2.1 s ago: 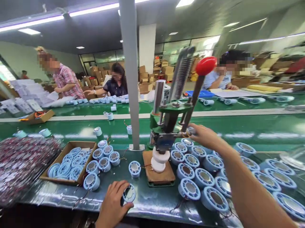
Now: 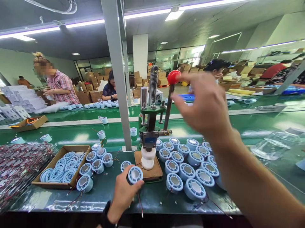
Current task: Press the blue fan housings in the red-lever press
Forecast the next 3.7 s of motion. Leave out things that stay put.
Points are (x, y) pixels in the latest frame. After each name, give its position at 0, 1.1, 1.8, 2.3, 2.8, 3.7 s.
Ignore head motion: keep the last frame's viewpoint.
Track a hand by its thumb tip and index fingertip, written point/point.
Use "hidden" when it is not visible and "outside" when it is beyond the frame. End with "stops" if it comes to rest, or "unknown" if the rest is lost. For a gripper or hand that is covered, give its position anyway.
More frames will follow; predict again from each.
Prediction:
red-knobbed press lever: (170, 99) (167, 103) (168, 104) (167, 103) (192, 165) (171, 98)
blue fan housing: (135, 176) (148, 164) (148, 164) (148, 163) (148, 163) (151, 163)
blue slotted ring cover: (135, 174) hidden hidden hidden hidden (151, 161)
left hand: (140, 181)/(136, 168) (155, 161)/(151, 151) (154, 160)/(150, 150) (153, 165)/(147, 148) (151, 167)/(138, 144) (83, 154)/(88, 151)
right hand: (170, 100)/(167, 89) (168, 70)/(162, 78) (169, 70)/(163, 78) (170, 67)/(163, 75) (198, 178)/(193, 176) (147, 164)/(159, 152)

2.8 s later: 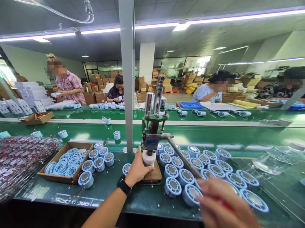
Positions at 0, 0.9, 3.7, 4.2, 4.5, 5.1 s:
red-knobbed press lever: (192, 168) (175, 104) stops
blue fan housing: (127, 169) (127, 169) hidden (149, 201) (147, 193) (139, 193)
blue slotted ring cover: hidden hidden hidden (125, 189) (124, 186) (131, 188)
left hand: (152, 170)/(140, 146) (87, 150)/(91, 148) unknown
right hand: (196, 179)/(192, 176) (147, 166)/(160, 156) unknown

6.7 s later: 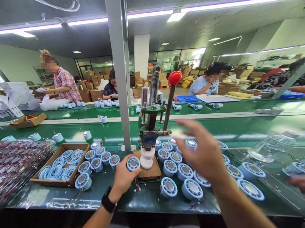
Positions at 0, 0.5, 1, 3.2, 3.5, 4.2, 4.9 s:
red-knobbed press lever: (171, 98) (174, 106) (188, 120) (171, 99) stops
blue fan housing: (133, 165) (146, 163) (146, 163) hidden hidden hidden hidden
blue slotted ring cover: hidden hidden hidden (129, 190) (122, 182) (121, 181) (135, 191)
left hand: (138, 172)/(134, 159) (153, 165)/(147, 151) (148, 166)/(143, 149) (126, 192)/(132, 179) (120, 182)/(122, 170) (123, 186)/(123, 172) (133, 200)/(134, 177)
right hand: (173, 138)/(171, 122) (183, 80)/(170, 86) (187, 106)/(194, 85) unknown

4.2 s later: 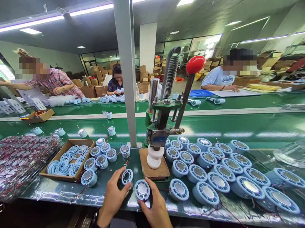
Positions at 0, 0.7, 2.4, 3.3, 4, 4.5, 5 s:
red-knobbed press lever: (187, 90) (187, 90) (226, 140) (188, 90) stops
blue fan housing: (142, 191) (142, 192) (153, 160) (156, 159) hidden hidden hidden
blue slotted ring cover: (127, 177) (142, 189) hidden hidden hidden hidden hidden
blue fan housing: (112, 130) (112, 130) (112, 130) hidden (133, 173) stops
left hand: (129, 183)/(129, 169) (140, 198)/(140, 174) (159, 165)/(155, 147) unknown
right hand: (145, 196)/(145, 179) (147, 200)/(144, 178) (243, 151)/(227, 142) (151, 157)/(162, 148) unknown

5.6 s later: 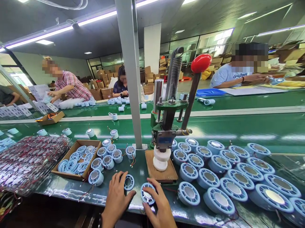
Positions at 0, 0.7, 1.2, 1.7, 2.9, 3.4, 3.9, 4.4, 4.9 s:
red-knobbed press lever: (193, 91) (193, 91) (193, 91) (193, 91) (190, 95) (211, 99) (226, 118) (193, 91) (193, 91)
blue fan housing: (148, 194) (147, 193) (147, 195) (147, 195) (154, 158) (160, 164) (160, 163) (161, 159) (162, 163)
blue slotted ring cover: (128, 182) (133, 176) (147, 190) (147, 191) (155, 155) hidden hidden hidden hidden
blue fan housing: hidden (123, 134) (123, 134) (123, 134) (123, 134) (123, 134) (123, 134) (132, 133) (118, 146)
left hand: (128, 189)/(128, 173) (132, 182)/(131, 168) (144, 200)/(146, 177) (145, 200)/(144, 175) (163, 164)/(156, 149) (168, 169)/(160, 149) (164, 171)/(161, 151) (134, 130)/(137, 126) (119, 149)/(117, 146)
right hand: (147, 201)/(142, 191) (149, 201)/(147, 182) (151, 203)/(151, 179) (150, 201)/(151, 177) (203, 47)/(189, 63) (217, 64)/(192, 80) (240, 109)/(234, 101) (157, 161)/(173, 149) (157, 161)/(169, 151)

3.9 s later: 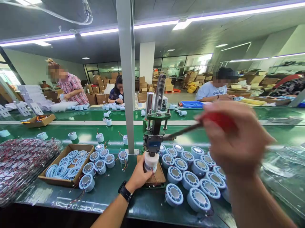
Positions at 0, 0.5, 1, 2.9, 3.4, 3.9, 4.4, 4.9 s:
red-knobbed press lever: (196, 126) (176, 104) stops
blue fan housing: (125, 139) (126, 137) (112, 149) (130, 173) (129, 178) (138, 197) stops
blue slotted ring cover: hidden hidden hidden (120, 192) (118, 189) (137, 193) stops
left hand: (154, 173)/(151, 155) (128, 135)/(131, 131) (112, 153)/(111, 149) (116, 188)/(121, 180) (116, 199)/(117, 175) (134, 203)/(137, 176) (135, 204)/(132, 176) (136, 200)/(134, 181)
right hand: (202, 120)/(200, 114) (148, 164)/(162, 153) (148, 164)/(158, 156) (198, 179)/(196, 170) (131, 184)/(131, 168) (141, 201)/(140, 183) (140, 201)/(141, 183) (143, 205)/(135, 184)

